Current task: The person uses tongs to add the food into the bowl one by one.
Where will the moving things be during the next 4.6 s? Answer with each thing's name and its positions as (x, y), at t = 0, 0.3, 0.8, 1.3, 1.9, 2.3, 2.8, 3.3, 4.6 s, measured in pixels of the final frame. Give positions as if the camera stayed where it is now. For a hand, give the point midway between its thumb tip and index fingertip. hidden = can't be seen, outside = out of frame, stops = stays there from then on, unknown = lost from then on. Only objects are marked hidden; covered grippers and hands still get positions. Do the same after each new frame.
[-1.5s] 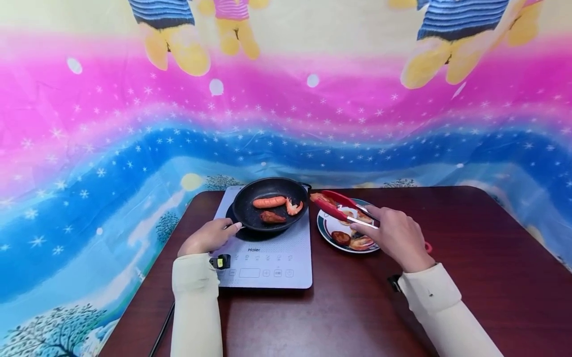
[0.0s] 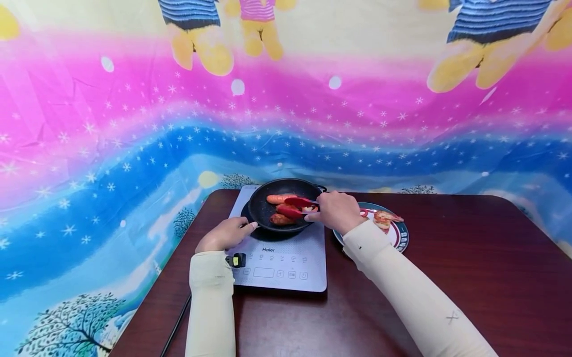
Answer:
red-tipped metal tongs: (304, 208) (304, 209) (302, 210) (322, 212) (368, 214) (385, 225) (386, 240) (390, 243) (386, 241)
right hand: (316, 217) (316, 219) (317, 219) (336, 218) (382, 221) (399, 228) (402, 243) (399, 248) (394, 243)

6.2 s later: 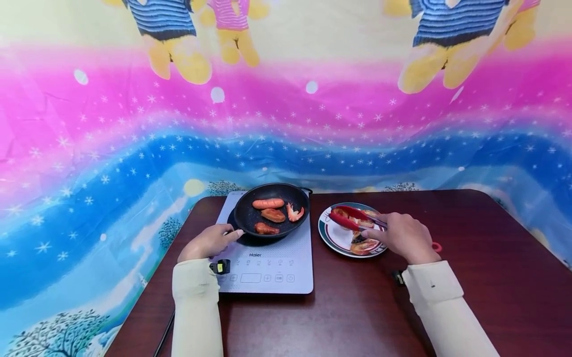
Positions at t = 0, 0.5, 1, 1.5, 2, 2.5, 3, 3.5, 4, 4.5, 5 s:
red-tipped metal tongs: (362, 221) (346, 206) (304, 214) (299, 216) (302, 214) (338, 205) (380, 204) (409, 213) (409, 223) (402, 227) (402, 227)
round brown mushroom: (340, 213) (322, 197) (281, 210) (279, 215) (282, 222) stops
right hand: (372, 226) (354, 210) (312, 216) (310, 219) (312, 217) (349, 215) (391, 218) (417, 227) (415, 234) (410, 239) (409, 238)

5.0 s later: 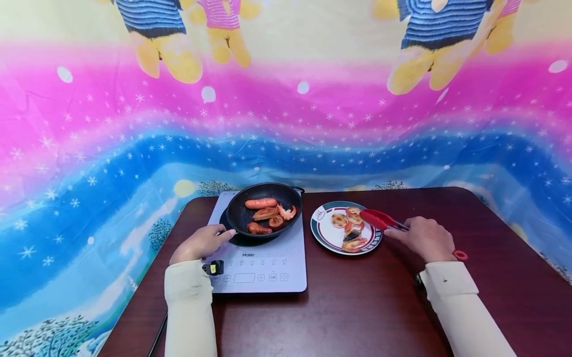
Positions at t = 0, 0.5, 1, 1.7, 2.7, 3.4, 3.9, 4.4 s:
red-tipped metal tongs: (392, 224) (387, 219) (362, 211) (286, 205) (272, 216) (316, 205) (361, 206) (376, 213)
orange and white crab claw: (357, 212) (349, 206) (321, 197) (251, 205) (243, 219) stops
right hand: (399, 234) (395, 226) (372, 219) (297, 214) (285, 223) (330, 220) (376, 218) (398, 228)

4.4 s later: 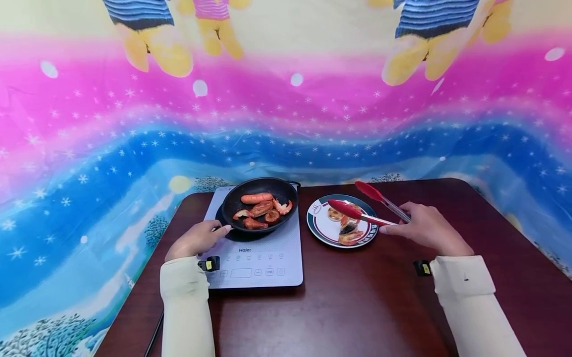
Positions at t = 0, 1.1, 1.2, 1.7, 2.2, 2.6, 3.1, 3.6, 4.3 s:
red-tipped metal tongs: (372, 206) (376, 217) (376, 217) (374, 215) (351, 206) (322, 200) (298, 201) (298, 202) (343, 202)
round lotus root slice: (351, 212) (351, 212) (351, 212) (350, 206) (324, 196) (293, 191) (277, 200) (278, 205) (278, 204)
right hand: (394, 221) (397, 229) (396, 229) (395, 222) (371, 215) (340, 209) (316, 205) (315, 206) (362, 211)

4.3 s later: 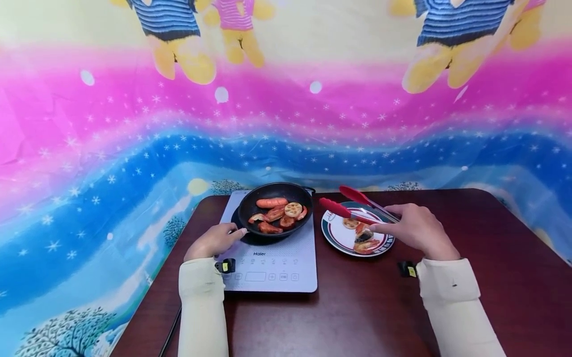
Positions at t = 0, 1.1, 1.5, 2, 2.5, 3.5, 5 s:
red-tipped metal tongs: (360, 208) (370, 225) (372, 225) (369, 216) (359, 207) (315, 208) (356, 206)
round lotus root slice: (350, 222) (350, 222) (350, 219) (344, 210) (334, 197) (292, 201) (292, 207)
right hand: (379, 218) (389, 232) (391, 232) (388, 224) (379, 216) (335, 216) (377, 215)

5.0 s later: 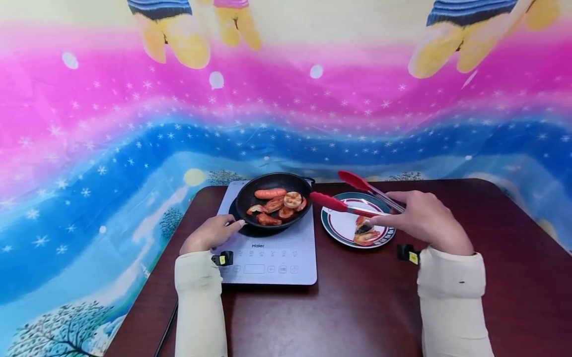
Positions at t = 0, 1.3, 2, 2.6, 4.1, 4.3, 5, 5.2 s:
red-tipped metal tongs: (359, 198) (387, 220) (367, 216) (374, 227) (373, 220) (372, 213) (349, 196) (335, 189)
orange and white crab claw: (361, 221) (361, 221) (351, 223) (347, 219) (343, 210) (340, 204) (315, 179) (300, 177)
right hand: (381, 208) (407, 229) (386, 226) (395, 235) (393, 227) (391, 222) (369, 204) (354, 195)

